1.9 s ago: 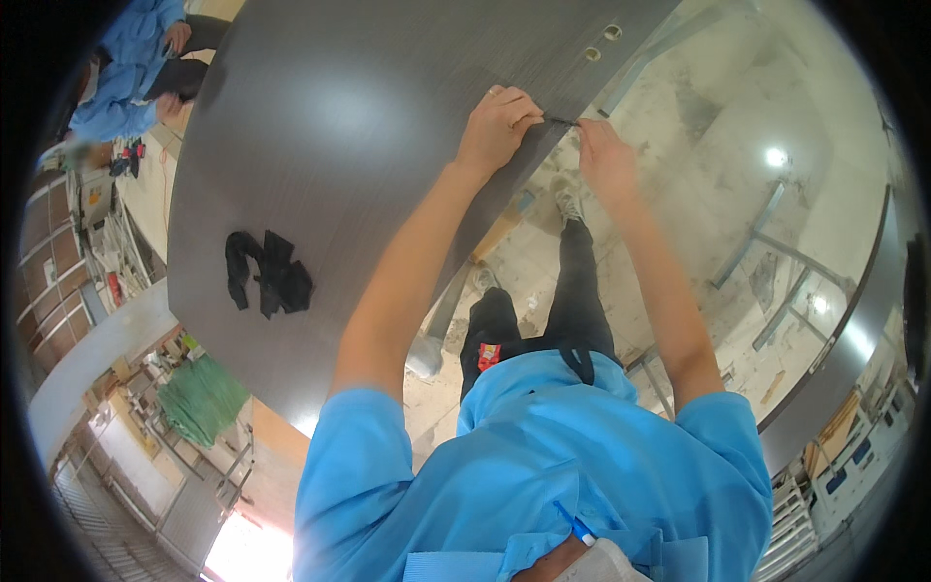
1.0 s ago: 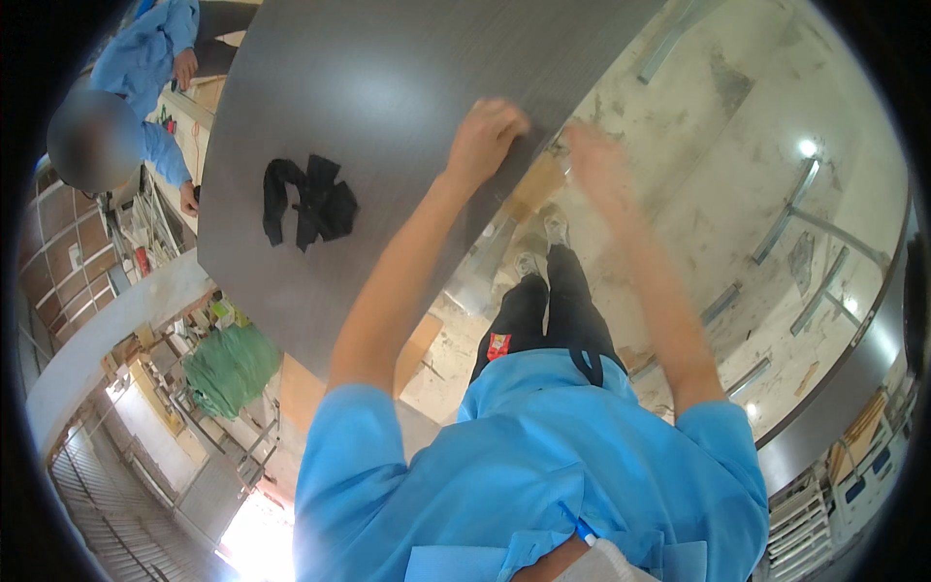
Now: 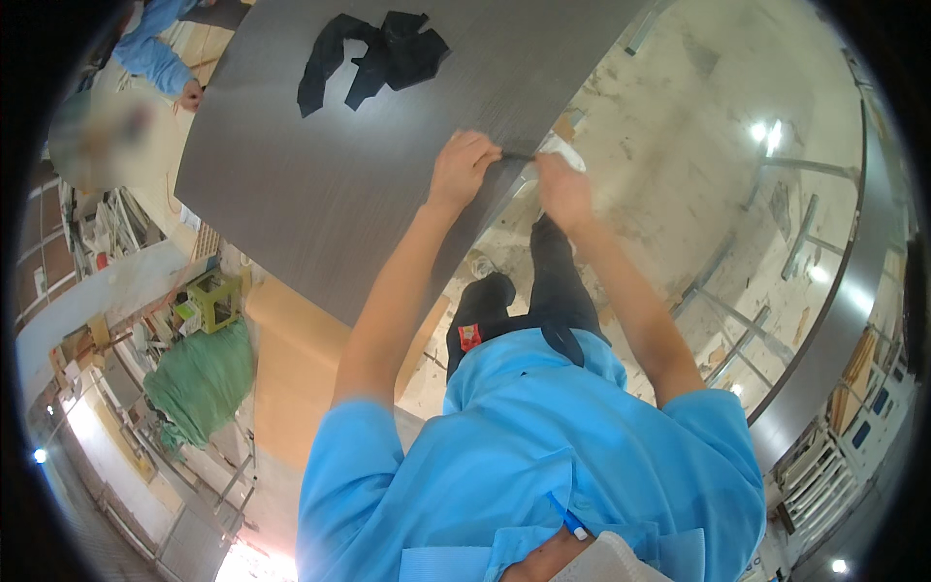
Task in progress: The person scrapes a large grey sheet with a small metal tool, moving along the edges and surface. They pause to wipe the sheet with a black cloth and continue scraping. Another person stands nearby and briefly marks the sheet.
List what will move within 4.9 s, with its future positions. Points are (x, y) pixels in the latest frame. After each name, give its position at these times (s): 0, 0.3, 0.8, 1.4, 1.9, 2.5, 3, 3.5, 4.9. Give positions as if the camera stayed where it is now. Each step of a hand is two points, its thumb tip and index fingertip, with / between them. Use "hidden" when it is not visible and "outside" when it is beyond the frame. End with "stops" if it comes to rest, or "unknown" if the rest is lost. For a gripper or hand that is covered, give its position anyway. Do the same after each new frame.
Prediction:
small flat metal scraper blade: (518, 156) (474, 221) (529, 141) (439, 277) (403, 366) (539, 269) (690, 198) (747, 144) hidden
left hand: (498, 155)/(496, 151) (451, 220)/(452, 215) (508, 139)/(506, 138) (419, 279)/(419, 276) (385, 362)/(384, 359) (548, 292)/(546, 291) (687, 211)/(678, 221) (750, 140)/(746, 152) outside
right hand: (541, 168)/(537, 155) (501, 232)/(496, 220) (548, 150)/(548, 144) (463, 282)/(459, 270) (421, 373)/(413, 366) (550, 299)/(547, 299) (690, 237)/(698, 212) (757, 155)/(760, 136) unknown

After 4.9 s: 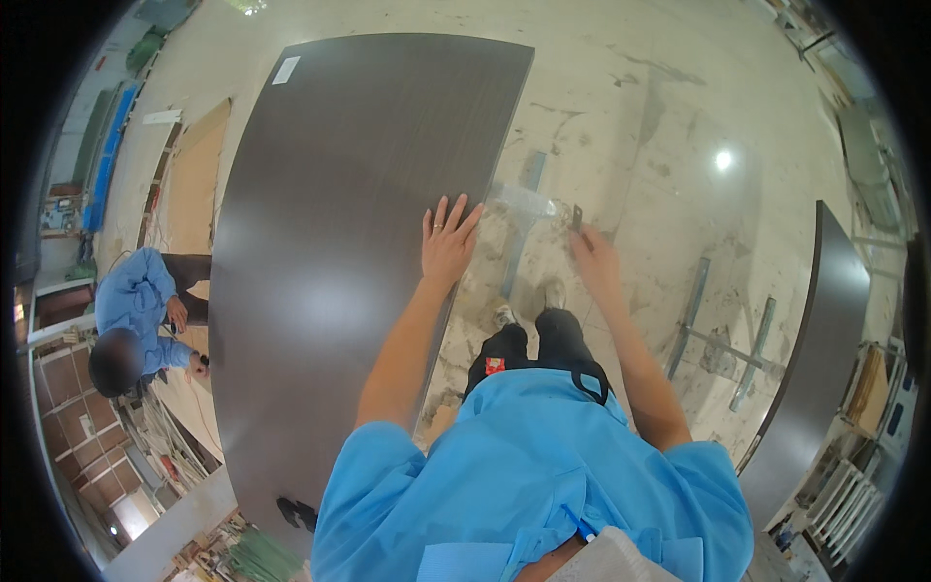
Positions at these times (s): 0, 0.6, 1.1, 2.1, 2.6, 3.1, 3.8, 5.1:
small flat metal scraper blade: (576, 220) (533, 53) (503, 173) (450, 88) (459, 82) hidden hidden (458, 98)
left hand: (475, 228)/(480, 204) (378, 187)/(363, 174) (394, 180)/(376, 166) (276, 408)/(274, 423) (276, 404)/(275, 420) (277, 400)/(275, 416) (281, 402)/(277, 419) (278, 410)/(275, 425)
right hand: (575, 232)/(577, 233) (535, 58)/(534, 52) (512, 172)/(500, 161) (445, 96)/(459, 86) (453, 90)/(468, 83) (463, 81)/(463, 68) (469, 97)/(475, 93) (451, 104)/(464, 93)

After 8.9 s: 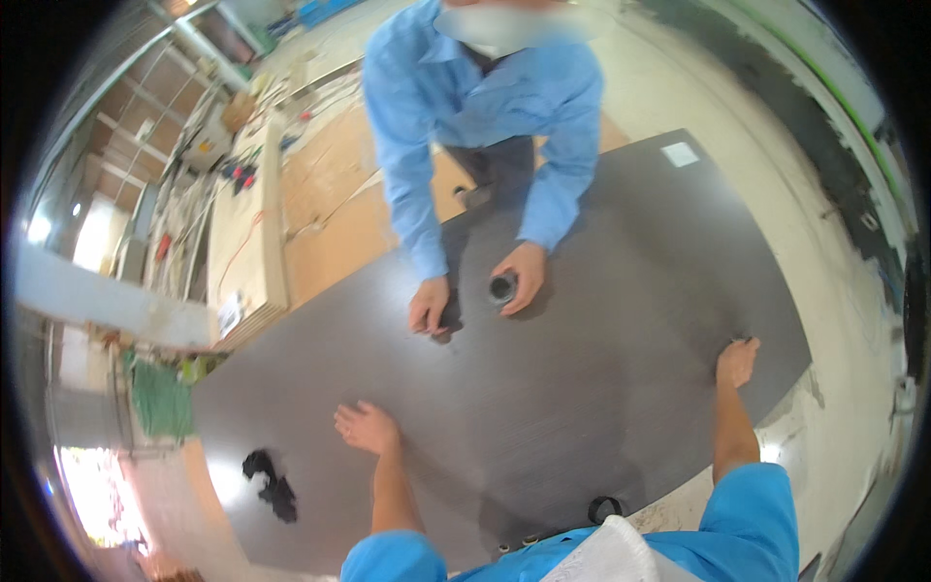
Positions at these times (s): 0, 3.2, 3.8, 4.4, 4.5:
small flat metal scraper blade: (746, 342) (704, 390) (704, 388) (725, 368) (733, 370)
right hand: (743, 342)/(752, 342) (703, 387)/(708, 382) (701, 386)/(704, 385) (731, 373)/(731, 376) (742, 371)/(740, 375)

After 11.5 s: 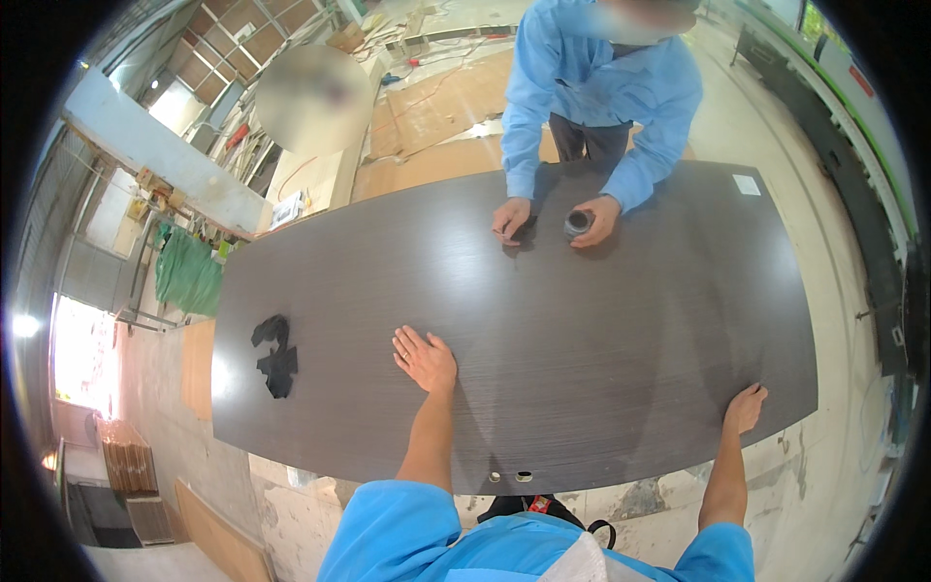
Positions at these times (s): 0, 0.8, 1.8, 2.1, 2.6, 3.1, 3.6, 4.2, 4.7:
small flat metal scraper blade: (756, 388) (759, 389) (754, 385) (760, 375) (759, 462) (805, 404) (800, 395) (810, 396) (783, 413)
left hand: (429, 334)/(403, 327) (428, 336)/(402, 327) (414, 328)/(391, 320) (415, 322)/(392, 313) (596, 406)/(605, 378) (693, 390)/(701, 361) (687, 388)/(696, 361) (684, 388)/(694, 362) (681, 399)/(692, 373)
right hand: (758, 385)/(760, 392) (758, 386)/(760, 393) (753, 383)/(750, 391) (755, 380)/(746, 384) (754, 460)/(747, 455) (802, 407)/(800, 406) (797, 400)/(798, 390) (806, 399)/(806, 394) (777, 418)/(784, 407)

